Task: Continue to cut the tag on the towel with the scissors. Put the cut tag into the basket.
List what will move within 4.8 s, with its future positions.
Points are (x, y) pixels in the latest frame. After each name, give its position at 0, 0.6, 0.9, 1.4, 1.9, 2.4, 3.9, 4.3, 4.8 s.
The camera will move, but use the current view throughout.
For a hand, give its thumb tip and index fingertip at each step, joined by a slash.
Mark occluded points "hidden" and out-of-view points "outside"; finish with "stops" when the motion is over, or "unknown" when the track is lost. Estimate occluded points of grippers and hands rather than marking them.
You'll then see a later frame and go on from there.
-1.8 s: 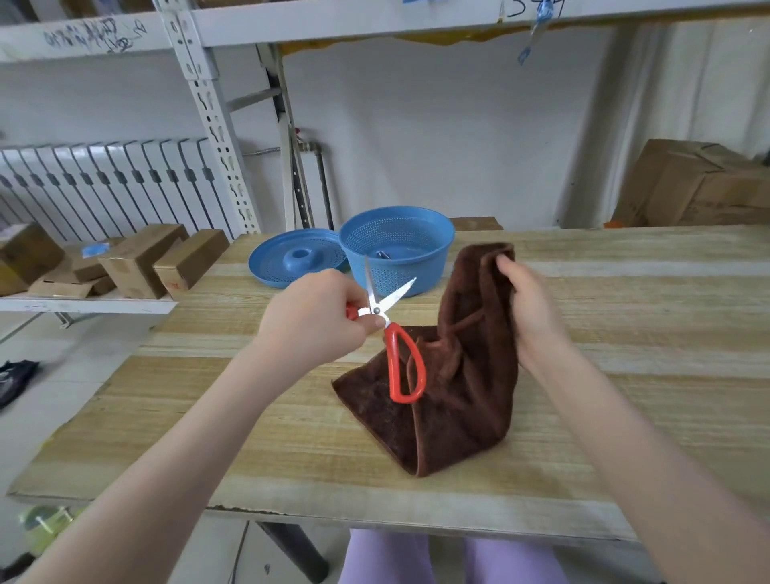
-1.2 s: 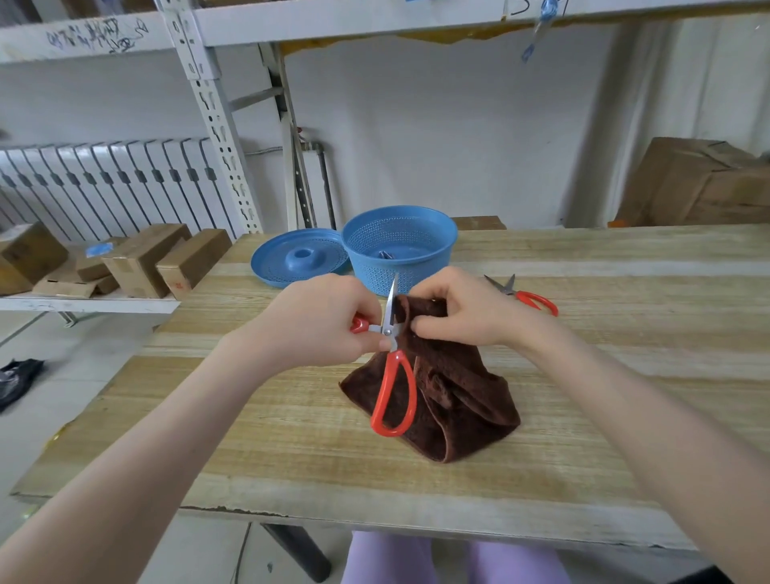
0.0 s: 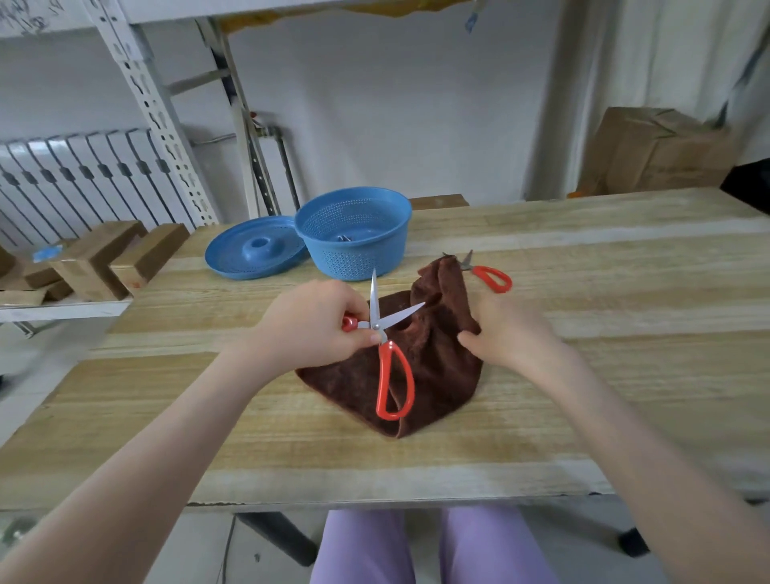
red-handled scissors: (380, 334) (386, 326) (379, 337) (331, 332) (364, 348) (365, 345) (320, 251) (344, 186) (352, 204)
brown towel: (423, 358) (413, 345) (428, 378) (456, 365) (420, 398) (432, 397) (447, 368) stops
left hand: (387, 332)/(360, 339) (392, 317)/(363, 324) (379, 306)/(357, 306) (336, 329)/(300, 335) (366, 339)/(334, 340) (372, 346)/(338, 352) (328, 258)/(303, 276) (308, 200)/(322, 208) (325, 201)/(319, 204)
right hand: (453, 329)/(476, 333) (405, 310)/(402, 286) (383, 308)/(380, 315) (437, 283)/(427, 291) (365, 332)/(376, 339) (390, 332)/(400, 345) (354, 266)/(376, 292) (374, 198)/(368, 223) (366, 196)/(368, 211)

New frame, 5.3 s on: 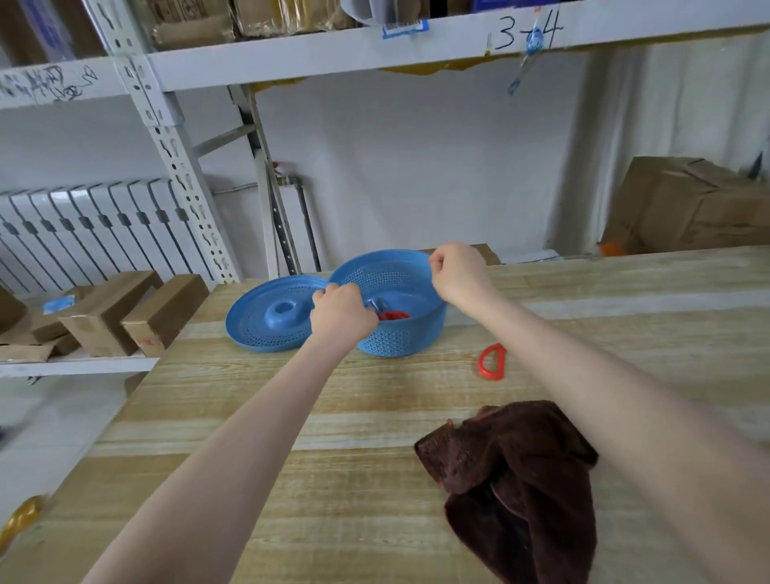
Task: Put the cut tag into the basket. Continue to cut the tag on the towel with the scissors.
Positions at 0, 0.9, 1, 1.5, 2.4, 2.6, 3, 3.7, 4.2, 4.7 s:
red-handled scissors: (492, 359) (500, 328) (492, 323) (438, 347) (370, 337) (361, 317) (388, 295) (422, 332) (437, 336) (443, 340)
brown towel: (520, 478) (520, 478) (520, 478) (520, 478) (534, 507) (516, 456) (412, 457) (411, 475) (423, 481) (424, 489)
left hand: (367, 304)/(356, 302) (482, 326)/(459, 337) (498, 324)/(463, 338) (438, 363)/(436, 361) (373, 367)/(372, 360) (357, 346)/(361, 343) (387, 324)/(403, 333) (420, 360)/(435, 373) (434, 354)/(450, 377) (442, 365)/(454, 388)
right hand: (440, 265)/(434, 280) (523, 336)/(551, 349) (519, 335)/(537, 337) (480, 354)/(532, 381) (470, 419)/(456, 419) (493, 347)/(483, 340) (482, 359)/(470, 357) (431, 322)/(413, 332) (450, 336)/(432, 339) (442, 345)/(432, 352)

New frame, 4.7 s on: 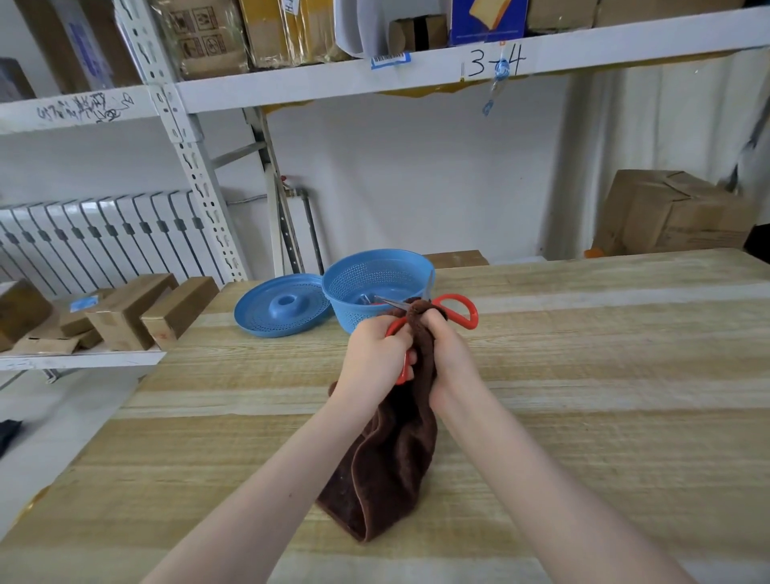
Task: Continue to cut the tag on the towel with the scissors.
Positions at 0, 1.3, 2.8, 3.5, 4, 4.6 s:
red-handled scissors: (408, 312) (414, 311) (383, 317) (364, 293) (360, 299) (346, 314)
brown towel: (391, 436) (384, 447) (377, 435) (366, 424) (375, 441) (377, 431)
left hand: (405, 331)/(411, 344) (407, 320)/(417, 337) (367, 326)/(379, 340) (343, 312)/(340, 321) (356, 313)/(367, 312) (341, 330)/(343, 333)
right hand: (408, 317)/(400, 323) (409, 319)/(390, 311) (396, 338)/(393, 332) (413, 271)/(403, 275) (381, 331)/(366, 310) (406, 376)/(426, 380)

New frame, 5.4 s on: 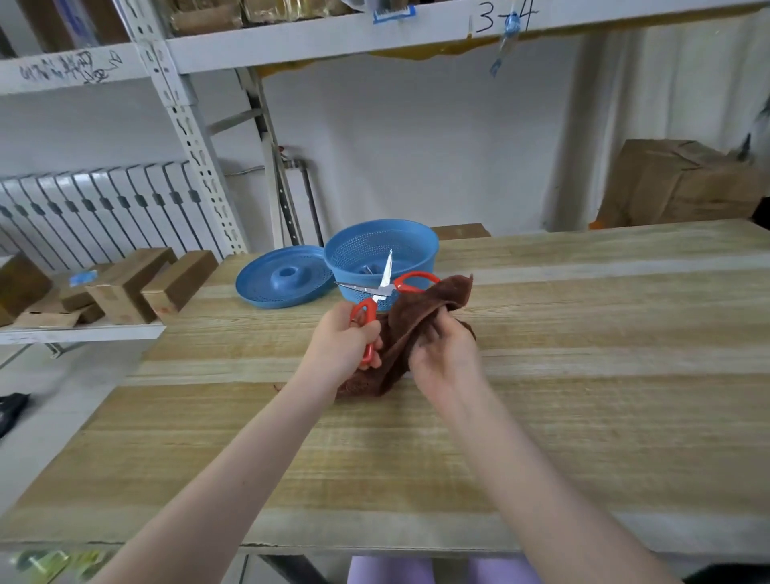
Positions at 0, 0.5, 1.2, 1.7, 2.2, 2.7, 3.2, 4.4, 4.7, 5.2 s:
red-handled scissors: (384, 293) (404, 307) (409, 296) (408, 297) (404, 284) (373, 271) (392, 301) (409, 338) (408, 350) (403, 340)
brown towel: (399, 338) (401, 349) (401, 354) (402, 351) (404, 343) (393, 366) (393, 389) (386, 416) stops
left hand: (371, 326)/(375, 321) (394, 336)/(394, 337) (394, 327)/(397, 328) (399, 328)/(396, 328) (396, 318)/(396, 321) (360, 303)/(358, 302) (378, 307)/(379, 315) (426, 369)/(388, 361) (431, 375)/(383, 363) (430, 366)/(377, 353)
right hand: (430, 303)/(410, 296) (413, 302)/(404, 311) (405, 303)/(399, 308) (415, 286)/(400, 296) (404, 290)/(392, 299) (468, 299)/(455, 294) (442, 306)/(414, 294) (417, 309)/(414, 337) (415, 337)/(405, 333) (410, 328)/(402, 331)

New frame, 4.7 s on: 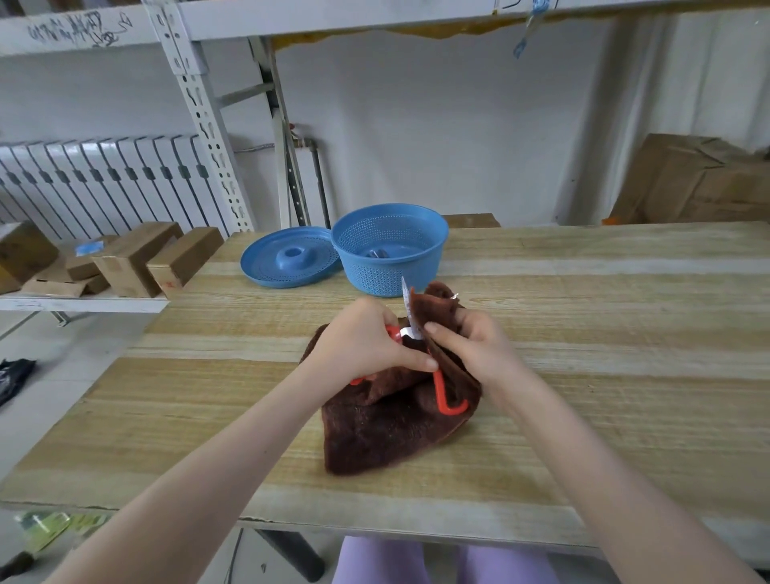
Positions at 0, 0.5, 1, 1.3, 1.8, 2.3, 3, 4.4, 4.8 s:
red-handled scissors: (413, 336) (408, 326) (405, 326) (407, 325) (408, 323) (442, 375) (437, 378) (429, 358) (427, 354)
brown towel: (391, 406) (391, 403) (390, 402) (388, 401) (396, 397) (392, 399) (383, 402) (387, 391) (387, 389)
left hand: (435, 363)/(387, 348) (435, 353)/(382, 338) (435, 354)/(380, 344) (434, 353)/(375, 339) (436, 349)/(374, 343) (448, 353)/(397, 328) (437, 359)/(384, 345) (413, 310)/(384, 308) (417, 312)/(377, 309)
right hand: (421, 324)/(411, 320) (416, 314)/(408, 317) (416, 318)/(406, 315) (418, 301)/(421, 329) (453, 315)/(419, 310) (429, 308)/(448, 328) (420, 321)/(433, 334) (418, 289)/(411, 306) (415, 287)/(409, 303)

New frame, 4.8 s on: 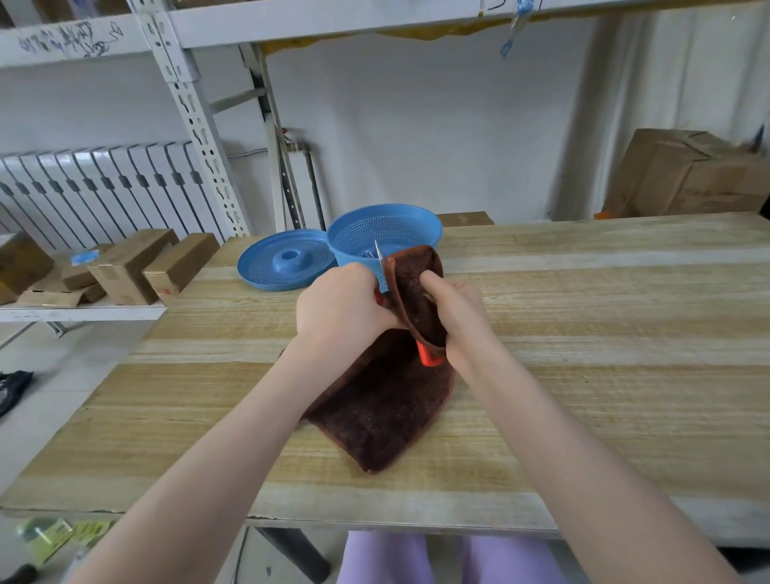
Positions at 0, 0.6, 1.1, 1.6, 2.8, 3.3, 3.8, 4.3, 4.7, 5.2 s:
red-handled scissors: (423, 349) (421, 340) (379, 303) (384, 304) (398, 303) (389, 307) (387, 314) (384, 320) (386, 317) (381, 315)
left hand: (413, 309)/(373, 307) (420, 314)/(368, 310) (414, 311)/(364, 311) (420, 314)/(366, 311) (424, 314)/(368, 312) (421, 322)/(376, 312) (415, 339)/(359, 327) (411, 340)/(353, 329) (412, 335)/(355, 323) (405, 332)/(344, 328)
right hand: (410, 285)/(404, 300) (412, 282)/(411, 296) (406, 293)/(412, 312) (412, 286)/(416, 309) (403, 277)/(403, 292) (396, 294)/(394, 300) (392, 313)/(384, 311) (391, 312)/(386, 312) (391, 304)/(392, 312) (401, 306)/(407, 309)

